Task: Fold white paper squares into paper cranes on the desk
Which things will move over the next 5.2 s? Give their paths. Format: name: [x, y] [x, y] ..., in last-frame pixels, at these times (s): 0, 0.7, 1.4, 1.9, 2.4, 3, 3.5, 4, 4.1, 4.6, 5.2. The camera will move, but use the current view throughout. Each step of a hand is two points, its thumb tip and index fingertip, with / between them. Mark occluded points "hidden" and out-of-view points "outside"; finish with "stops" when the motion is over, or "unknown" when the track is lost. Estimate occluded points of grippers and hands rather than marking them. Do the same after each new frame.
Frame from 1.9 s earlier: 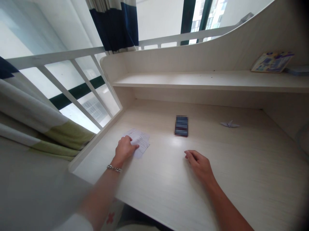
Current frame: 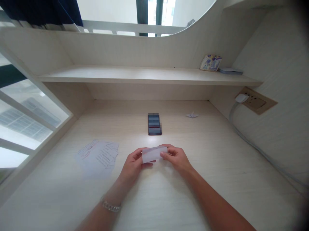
white paper square: [154, 154] [155, 156] [156, 159] stops
left hand: [149, 155]/[150, 150] [151, 155]/[152, 154] [152, 156]/[152, 157] [152, 157]/[151, 156] [152, 159]/[152, 153] [153, 161]/[151, 154] [151, 158]/[152, 153] stops
right hand: [162, 154]/[161, 156] [161, 156]/[163, 147] [161, 154]/[160, 152] [162, 154]/[159, 153] [162, 155]/[159, 152] [162, 155]/[159, 153] [163, 155]/[159, 153] [163, 155]/[159, 153] [163, 155]/[159, 153] [162, 155]/[160, 152] [163, 155]/[161, 150]

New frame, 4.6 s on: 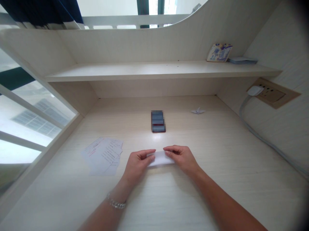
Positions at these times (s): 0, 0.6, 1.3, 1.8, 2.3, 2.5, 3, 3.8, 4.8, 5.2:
white paper square: [160, 158] [161, 157] [160, 159] [160, 160] [160, 160] [160, 160] [160, 161] [160, 163] [165, 168] [165, 164]
left hand: [155, 157]/[156, 150] [155, 156]/[155, 150] [155, 157]/[156, 151] [157, 158]/[156, 150] [156, 158]/[156, 151] [155, 157]/[157, 152] [155, 158]/[157, 153] [157, 158]/[158, 157] [157, 155]/[159, 154] [160, 156]/[159, 160]
right hand: [166, 153]/[163, 150] [167, 153]/[164, 148] [167, 153]/[164, 149] [166, 155]/[162, 152] [166, 155]/[161, 152] [165, 155]/[162, 152] [165, 156]/[162, 153] [163, 157]/[161, 157] [162, 153]/[161, 157] [164, 149]/[162, 153]

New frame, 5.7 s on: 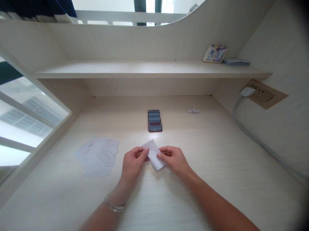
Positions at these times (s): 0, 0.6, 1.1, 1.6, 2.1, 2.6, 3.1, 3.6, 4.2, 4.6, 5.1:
white paper square: [154, 155] [152, 151] [153, 150] [155, 161] [155, 162] [155, 162] [154, 167] [155, 169] [154, 164] [153, 162] [154, 158]
left hand: [150, 150]/[149, 151] [148, 150]/[149, 151] [150, 152]/[151, 150] [153, 156]/[155, 155] [152, 156]/[155, 155] [152, 156]/[154, 155] [156, 158]/[157, 160] [156, 157]/[156, 158] [152, 152]/[152, 153] [150, 150]/[150, 151] [148, 150]/[149, 149]
right hand: [157, 155]/[156, 152] [158, 154]/[157, 152] [164, 149]/[164, 143] [162, 154]/[160, 149] [161, 154]/[160, 150] [161, 155]/[160, 151] [159, 159]/[158, 151] [159, 156]/[161, 151] [156, 153]/[156, 154] [155, 155]/[155, 158] [155, 156]/[156, 160]

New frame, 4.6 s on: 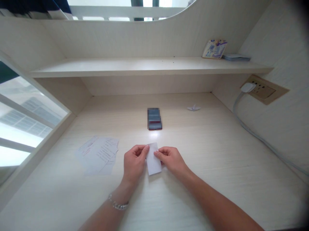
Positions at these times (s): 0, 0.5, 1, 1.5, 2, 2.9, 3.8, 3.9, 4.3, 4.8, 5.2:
white paper square: [153, 159] [154, 155] [157, 159] [158, 166] [156, 159] [153, 146] [149, 145] [149, 144] [155, 153] [161, 151] [161, 150]
left hand: [150, 148]/[150, 148] [148, 147]/[148, 146] [155, 153]/[154, 155] [153, 150]/[154, 153] [151, 149]/[151, 150] [150, 141]/[150, 141] [146, 141]/[146, 140] [145, 140]/[146, 140] [152, 148]/[154, 150] [148, 149]/[150, 152] [147, 145]/[149, 147]
right hand: [155, 152]/[155, 155] [155, 154]/[156, 157] [159, 151]/[158, 154] [157, 155]/[156, 159] [159, 154]/[158, 157] [161, 140]/[160, 142] [167, 141]/[166, 142] [165, 140]/[164, 140] [162, 143]/[161, 145] [167, 140]/[167, 143] [167, 141]/[167, 143]

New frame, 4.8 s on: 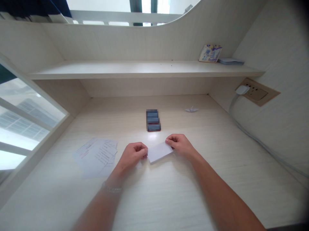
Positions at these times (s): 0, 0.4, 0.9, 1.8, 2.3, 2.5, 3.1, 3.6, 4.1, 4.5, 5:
white paper square: [160, 152] [160, 152] [151, 149] [151, 149] [152, 150] [152, 151] [149, 151] [153, 151] [151, 158] [149, 158] [148, 160]
left hand: [147, 151]/[149, 153] [146, 147]/[148, 148] [149, 148]/[150, 149] [149, 149]/[151, 147] [148, 150]/[150, 147] [151, 150]/[152, 148] [149, 145]/[150, 140] [150, 146]/[152, 146] [153, 150]/[155, 148] [150, 150]/[152, 148] [149, 151]/[153, 151]
right hand: [166, 141]/[166, 144] [166, 142]/[166, 144] [160, 146]/[159, 145] [158, 149]/[159, 145] [159, 149]/[159, 145] [160, 145]/[160, 144] [157, 150]/[152, 149] [156, 146]/[155, 144] [157, 150]/[158, 151] [158, 150]/[155, 149] [158, 149]/[153, 149]

